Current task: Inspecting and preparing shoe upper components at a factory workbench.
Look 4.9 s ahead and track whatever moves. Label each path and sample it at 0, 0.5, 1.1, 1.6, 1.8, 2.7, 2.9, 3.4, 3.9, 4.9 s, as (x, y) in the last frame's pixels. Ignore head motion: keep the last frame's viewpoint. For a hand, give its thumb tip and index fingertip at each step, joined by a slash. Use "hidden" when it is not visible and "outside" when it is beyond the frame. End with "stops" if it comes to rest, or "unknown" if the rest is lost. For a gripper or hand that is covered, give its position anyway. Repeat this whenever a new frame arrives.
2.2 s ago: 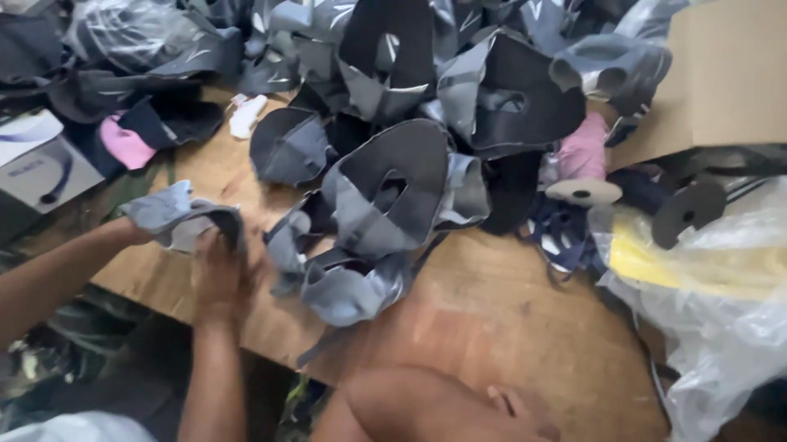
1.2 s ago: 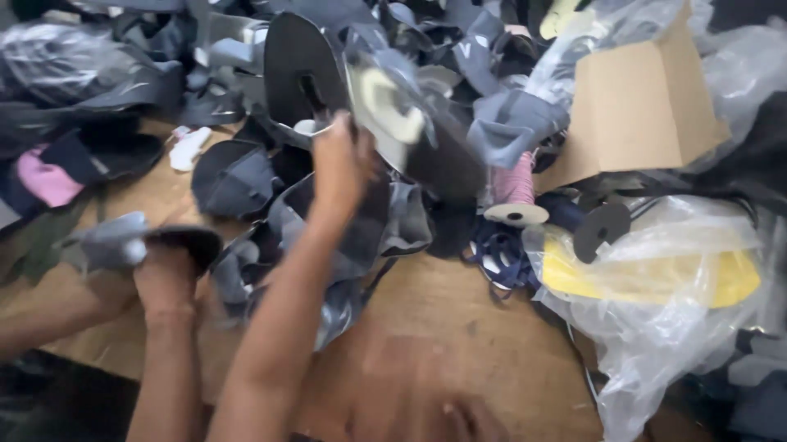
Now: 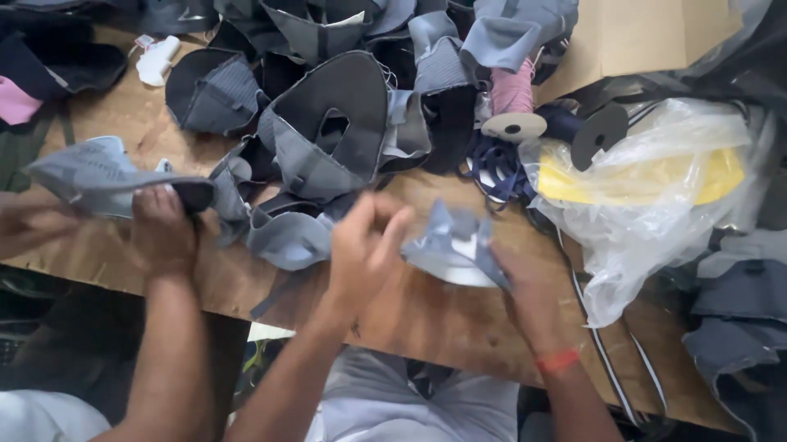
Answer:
grey shoe upper with white logo: (455, 249) (444, 242) (467, 231) (467, 255) (469, 253) (472, 238) (472, 244) (475, 261) (479, 238) (474, 256)
left hand: (409, 222)/(406, 218) (471, 272)/(476, 266) (452, 243)/(453, 236) (438, 290)/(446, 278) (454, 294)/(461, 275) (469, 289)/(464, 275) (472, 291)/(473, 273) (473, 294)/(486, 257) (479, 271)/(484, 278) (437, 284)/(451, 275)
right hand: (509, 268)/(505, 243) (469, 285)/(470, 317) (466, 271)/(473, 256) (483, 284)/(480, 278) (472, 265)/(467, 257) (469, 268)/(471, 267) (462, 264)/(450, 253) (470, 279)/(464, 255) (479, 295)/(473, 266) (474, 285)/(477, 248)

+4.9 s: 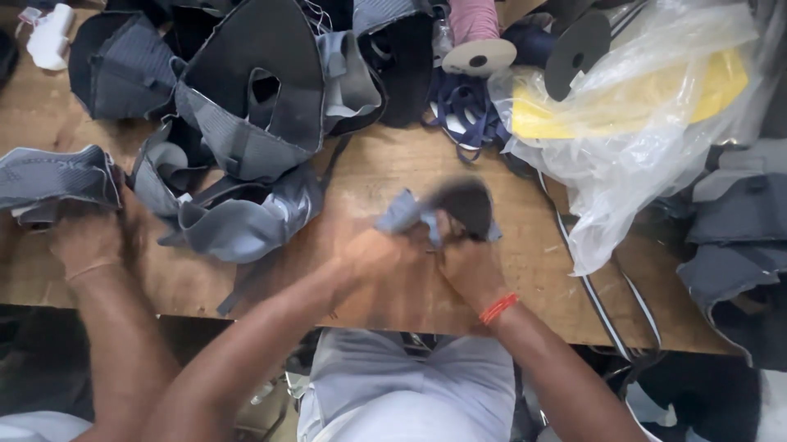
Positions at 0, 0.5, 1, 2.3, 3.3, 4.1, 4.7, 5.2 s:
grey shoe upper with white logo: (445, 211) (430, 202) (450, 205) (466, 219) (404, 214) (393, 209) stops
left hand: (405, 249)/(419, 238) (420, 245)/(423, 237) (448, 212)/(444, 221) (450, 259)/(450, 255) (415, 217)/(415, 214) (398, 219)/(402, 211) (401, 221)/(406, 214) (405, 234)/(409, 222)
right hand: (444, 245)/(443, 205) (433, 243)/(437, 239) (458, 239)/(452, 217) (459, 225)/(452, 209) (419, 228)/(427, 222) (401, 234)/(415, 228) (425, 228)/(428, 229) (436, 226)/(439, 223)

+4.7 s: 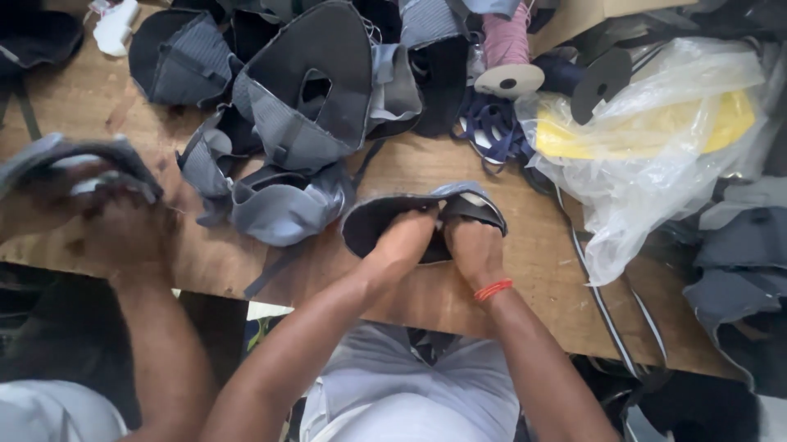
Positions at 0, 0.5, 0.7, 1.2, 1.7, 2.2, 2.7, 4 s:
grey shoe upper with white logo: (427, 209) (426, 209) (431, 201) (434, 208) (437, 199) (437, 209) (469, 201) (456, 226)
left hand: (427, 220)/(432, 214) (431, 232)/(435, 222) (445, 225)/(448, 218) (440, 228)/(445, 219) (446, 220)/(447, 218) (426, 226)/(431, 221) (477, 251)/(488, 216) (444, 218)/(447, 216)
right hand: (451, 228)/(453, 229) (461, 227)/(464, 224) (460, 223)/(457, 217) (469, 224)/(465, 219) (468, 225)/(465, 216) (469, 224)/(468, 225) (461, 229)/(459, 219) (473, 254)/(469, 232)

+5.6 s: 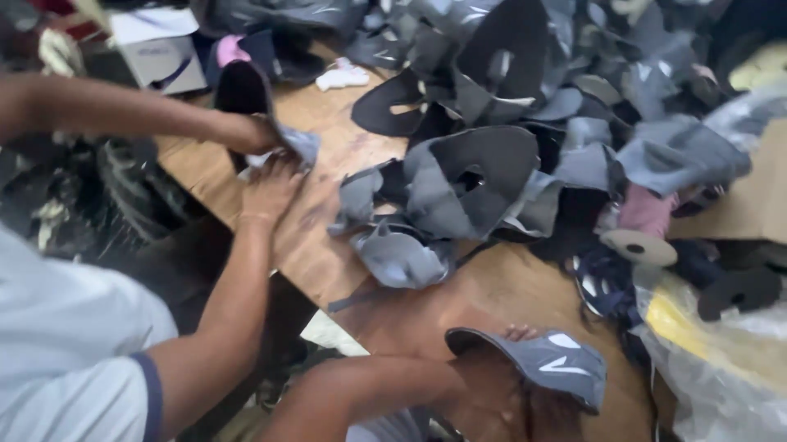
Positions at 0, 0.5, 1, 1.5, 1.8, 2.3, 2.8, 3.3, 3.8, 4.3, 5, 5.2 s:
grey shoe upper with white logo: (535, 362) (532, 312) (540, 305) (543, 308) (565, 318) (567, 323) (562, 324) (564, 329) (564, 332) (573, 328) (561, 322) (560, 322)
left hand: (514, 345)/(512, 343) (515, 378)/(519, 362) (538, 378)/(543, 350) (535, 326)/(543, 320) (522, 320)/(527, 309) (504, 313)/(503, 307) (497, 332)/(496, 327) (501, 331)/(500, 331) (514, 352)/(534, 323) (520, 397)/(534, 335) (520, 406)/(517, 370) (522, 403)/(529, 354)

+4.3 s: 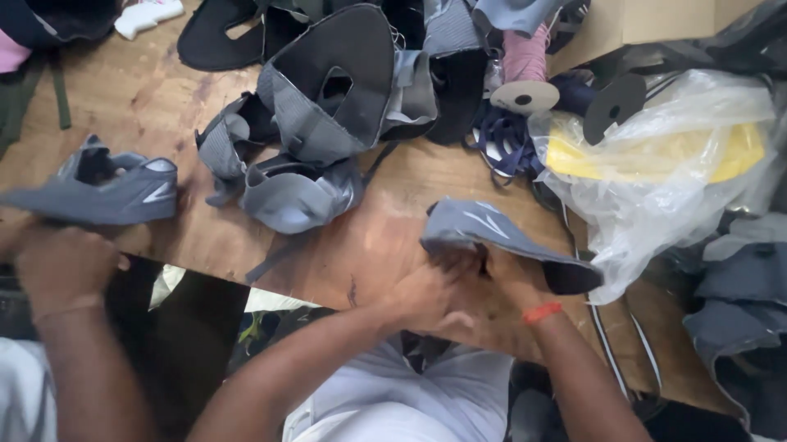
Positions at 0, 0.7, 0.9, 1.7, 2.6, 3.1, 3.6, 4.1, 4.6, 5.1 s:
grey shoe upper with white logo: (504, 243) (492, 241) (491, 241) (481, 244) (481, 244) (481, 241) (483, 234) (524, 195) (458, 207) hidden
left hand: (470, 321)/(470, 261) (471, 329)/(464, 297) (472, 326)/(470, 280) (427, 280)/(421, 284) (423, 280)/(417, 282) (431, 275)/(428, 277) (442, 272)/(465, 252) (448, 230)/(435, 188) (465, 276)/(454, 231) (166, 162)/(165, 147)
right hand: (488, 254)/(482, 237) (454, 255)/(446, 238) (456, 259)/(445, 240) (459, 271)/(447, 251) (459, 269)/(458, 246) (455, 265)/(455, 247) (445, 270)/(442, 253) (446, 251)/(444, 228) (499, 187)/(497, 187) (474, 238)/(466, 241)

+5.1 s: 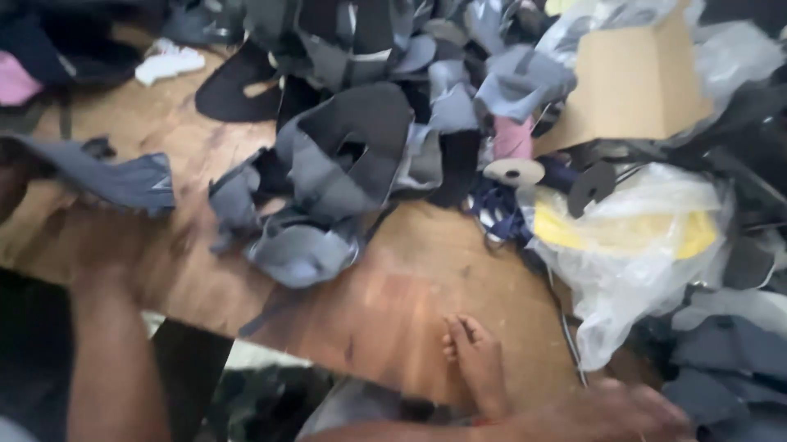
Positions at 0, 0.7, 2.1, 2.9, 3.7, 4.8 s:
grey shoe upper with white logo: (526, 81) (492, 101) (470, 410) (461, 298) (451, 292) (469, 314)
left hand: (158, 231)/(159, 216) (140, 241)/(141, 212) (389, 331)/(422, 307) (503, 417)/(482, 392) (431, 328)/(440, 311) (455, 346)/(457, 335)
right hand: (459, 318)/(452, 320) (511, 86)/(532, 76) (503, 415)/(516, 373) (498, 340)/(497, 313) (451, 323)/(456, 313) (473, 346)/(470, 334)

